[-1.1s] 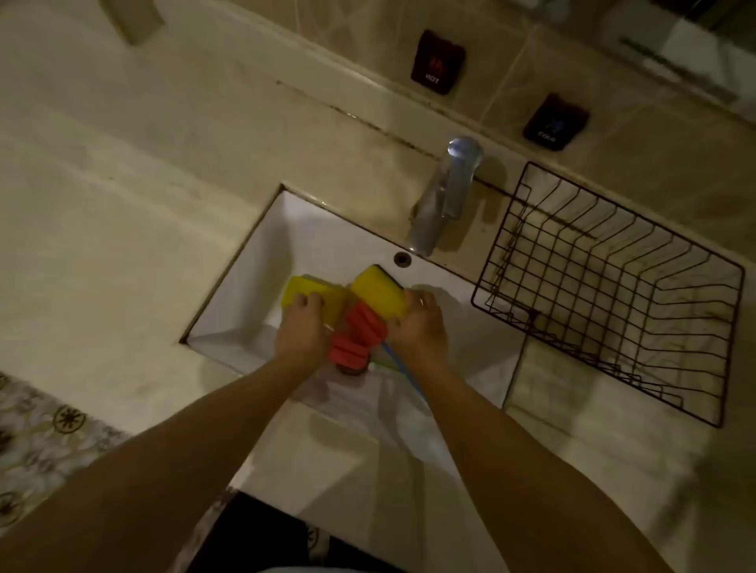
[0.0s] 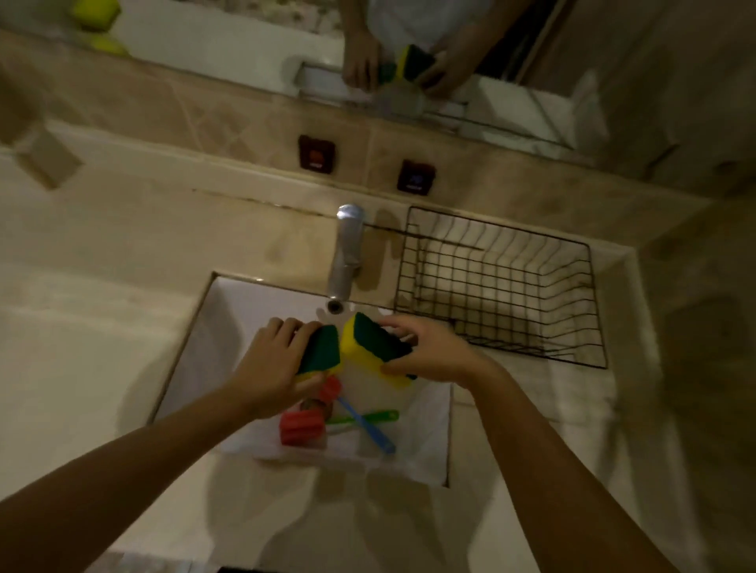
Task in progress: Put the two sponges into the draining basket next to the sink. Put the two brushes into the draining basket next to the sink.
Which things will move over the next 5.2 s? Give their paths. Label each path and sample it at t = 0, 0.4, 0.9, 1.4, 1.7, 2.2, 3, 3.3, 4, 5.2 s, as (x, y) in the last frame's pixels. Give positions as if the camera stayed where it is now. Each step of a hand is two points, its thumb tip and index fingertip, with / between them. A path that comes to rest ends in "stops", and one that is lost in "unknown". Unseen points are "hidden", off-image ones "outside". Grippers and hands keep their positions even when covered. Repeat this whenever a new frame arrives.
yellow and green sponge: (314, 351) (429, 303) (433, 301) (461, 244) (462, 251) (452, 253) stops
yellow and green sponge: (377, 346) (474, 278) (435, 259) (449, 272) stops
red sponge brush with blue handle: (353, 412) (353, 412) (353, 412) (353, 412) (353, 412) (353, 412) (342, 398) (348, 373) (440, 302) (479, 308)
red sponge brush with green handle: (337, 422) (337, 422) (337, 422) (337, 422) (337, 422) (337, 422) (328, 409) (332, 395) (395, 356) (412, 362)
left hand: (326, 373)/(318, 327) (433, 330)/(432, 276) (439, 324)/(436, 278) (465, 261)/(464, 224) (463, 270)/(463, 231) (359, 389)/(358, 398) (353, 411)/(353, 402) (352, 397)/(353, 392) (406, 360)/(413, 357) (424, 364)/(438, 364)
right hand: (382, 368)/(369, 318) (473, 300)/(477, 263) (452, 277)/(444, 250) (508, 285)/(525, 258) (504, 303)/(516, 277) (387, 381)/(380, 378) (350, 416)/(349, 419) (363, 390)/(357, 394) (469, 309)/(461, 302) (444, 360)/(437, 353)

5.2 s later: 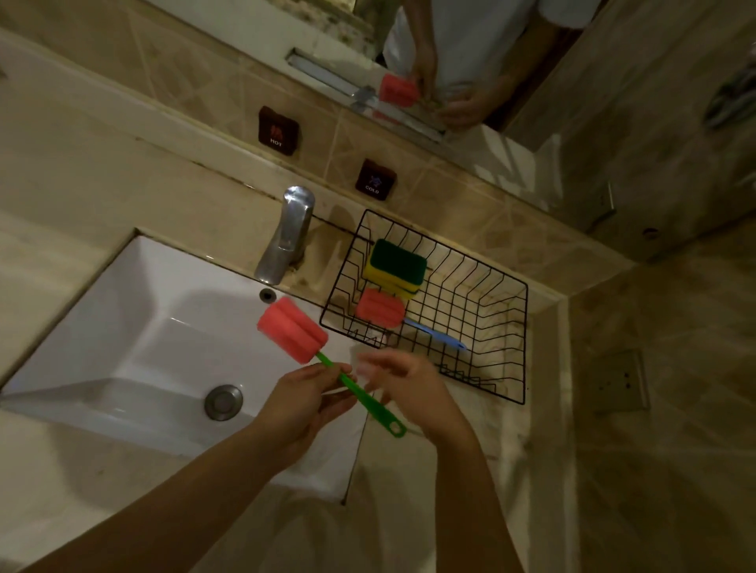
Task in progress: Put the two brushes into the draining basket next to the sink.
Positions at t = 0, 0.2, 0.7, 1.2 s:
red sponge brush with green handle: (331, 365) (357, 367) (414, 334) (403, 338)
left hand: (340, 367)/(355, 370) (362, 375)/(376, 375) (353, 333)/(354, 337) (344, 330)/(353, 339)
right hand: (361, 365)/(355, 356) (364, 385)/(355, 365) (428, 340)/(421, 336) (432, 345)/(420, 340)

